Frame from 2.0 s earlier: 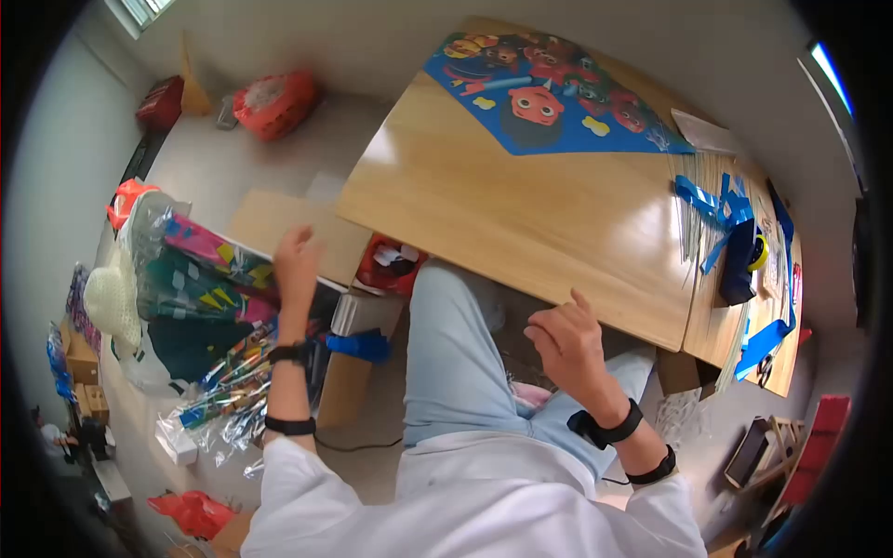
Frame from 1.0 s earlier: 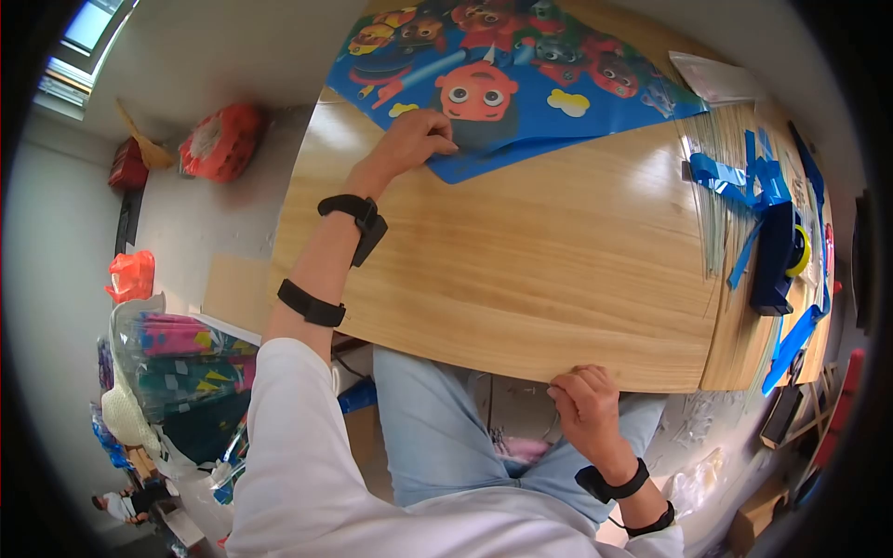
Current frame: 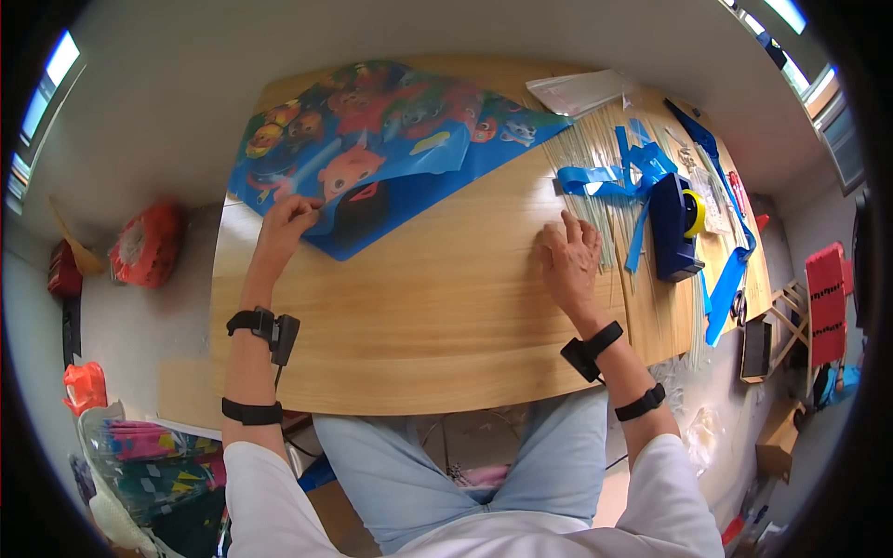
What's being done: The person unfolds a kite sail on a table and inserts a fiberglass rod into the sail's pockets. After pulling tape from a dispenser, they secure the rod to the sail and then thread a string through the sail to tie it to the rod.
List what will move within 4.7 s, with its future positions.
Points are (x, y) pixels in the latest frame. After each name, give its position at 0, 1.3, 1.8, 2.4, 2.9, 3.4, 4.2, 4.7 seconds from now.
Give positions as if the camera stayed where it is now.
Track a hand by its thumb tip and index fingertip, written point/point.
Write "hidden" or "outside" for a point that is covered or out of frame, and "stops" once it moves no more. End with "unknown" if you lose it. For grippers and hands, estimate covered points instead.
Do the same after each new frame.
blue cartoon-print kite sail: (368, 126) (402, 309) (458, 319) (464, 334) (456, 318) (462, 332) (470, 363) (469, 363)
left hand: (316, 217)/(309, 224) (377, 373)/(342, 312) (416, 354)/(414, 296) (439, 385)/(428, 326) (440, 389)/(430, 327) (455, 415)/(444, 357) (432, 456)/(414, 407) (419, 452)/(399, 403)
right hand: (545, 247)/(552, 227) (553, 335)/(559, 329) (524, 446)/(524, 441) (518, 487)/(514, 492) (525, 433)/(535, 404) (496, 454)/(498, 404) (497, 430)/(509, 385) (489, 437)/(505, 391)

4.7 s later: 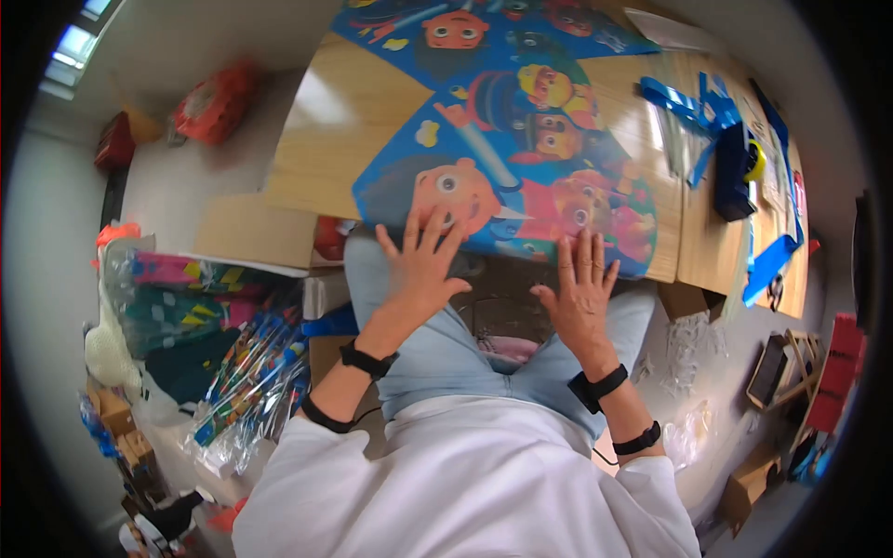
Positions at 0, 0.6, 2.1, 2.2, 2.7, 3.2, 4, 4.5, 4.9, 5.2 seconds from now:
thin fiberglass rod: hidden (680, 179) (578, 186) (589, 205) (572, 271) (441, 245) (501, 195) (505, 184) stops
long blue plastic ribbon: (675, 102) (675, 102) (632, 131) (630, 131) (622, 130) (622, 130) (624, 60) (629, 67) stops
left hand: (461, 286)/(459, 221) (461, 289)/(462, 226) (463, 273)/(457, 222) (468, 264)/(462, 217) (571, 274)/(593, 253) (432, 244)/(434, 243) (505, 198)/(512, 189) unknown
right hand: (533, 290)/(562, 238) (661, 210)/(674, 211) (636, 293)/(642, 296) (642, 317)/(646, 321) (636, 346)/(639, 349) (551, 208)/(540, 181) (653, 48)/(643, 44) unknown

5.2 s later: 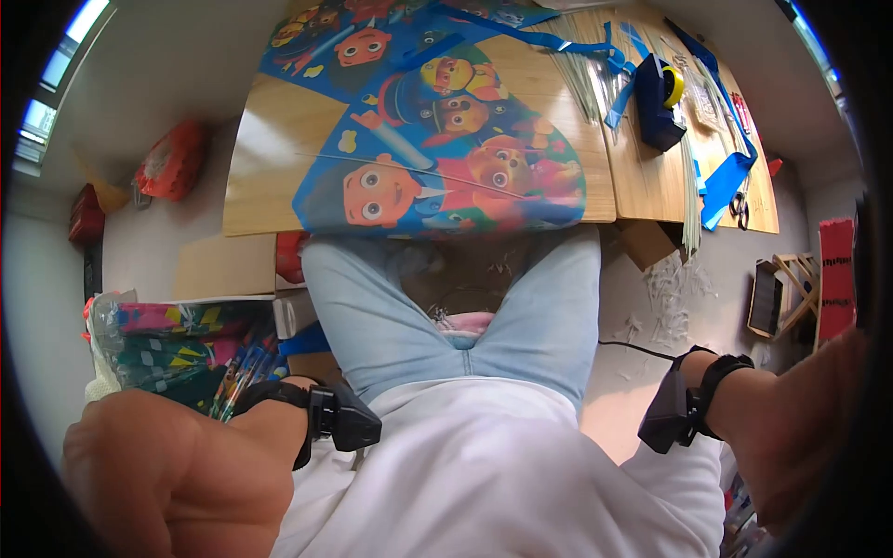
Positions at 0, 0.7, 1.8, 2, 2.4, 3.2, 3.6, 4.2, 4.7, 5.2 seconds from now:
blue cartoon-print kite sail: (455, 183) (455, 183) (454, 178) (454, 173) (452, 158) (448, 159) (457, 163) stops
thin fiberglass rod: (431, 173) (431, 173) (431, 173) (431, 173) (417, 148) (407, 188) (426, 191) (422, 189) (418, 177) (375, 166)

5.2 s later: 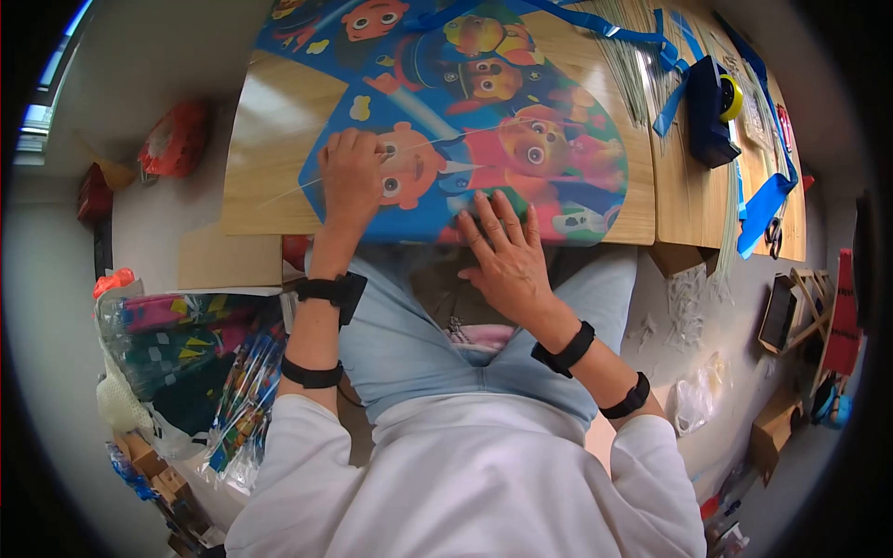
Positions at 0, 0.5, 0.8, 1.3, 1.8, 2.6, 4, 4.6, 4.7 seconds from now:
thin fiberglass rod: (391, 153) (422, 164) (445, 165) stops
left hand: (379, 153)/(379, 150) (407, 164)/(405, 162) (447, 167)/(442, 165) (443, 172)/(438, 166) (444, 173)/(436, 167) (430, 172)/(431, 166) (414, 174)/(412, 171) (414, 177)/(416, 167) (415, 176)/(417, 166)
right hand: (470, 274)/(464, 215) (478, 289)/(465, 228) (479, 287)/(467, 227) (480, 288)/(468, 229) (478, 285)/(470, 227) (495, 222)/(518, 161) stops

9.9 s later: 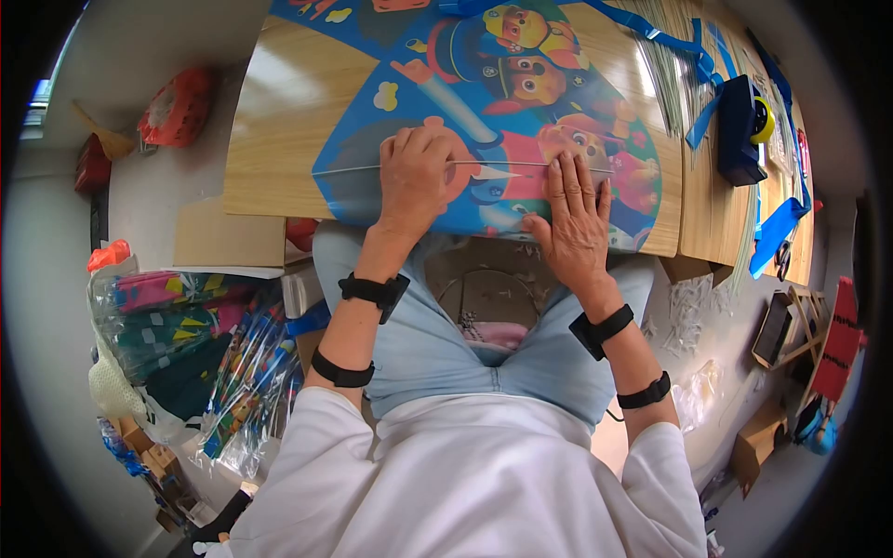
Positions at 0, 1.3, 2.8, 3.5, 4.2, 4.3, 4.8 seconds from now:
thin fiberglass rod: (467, 162) (460, 161) (466, 161) (466, 161) (480, 162) (483, 161) (488, 164)
left hand: (448, 165)/(456, 158) (444, 166)/(446, 149) (445, 163)/(450, 153) (443, 164)/(448, 155) (446, 162)/(445, 157) (446, 169)/(445, 160) (441, 242)/(440, 236)

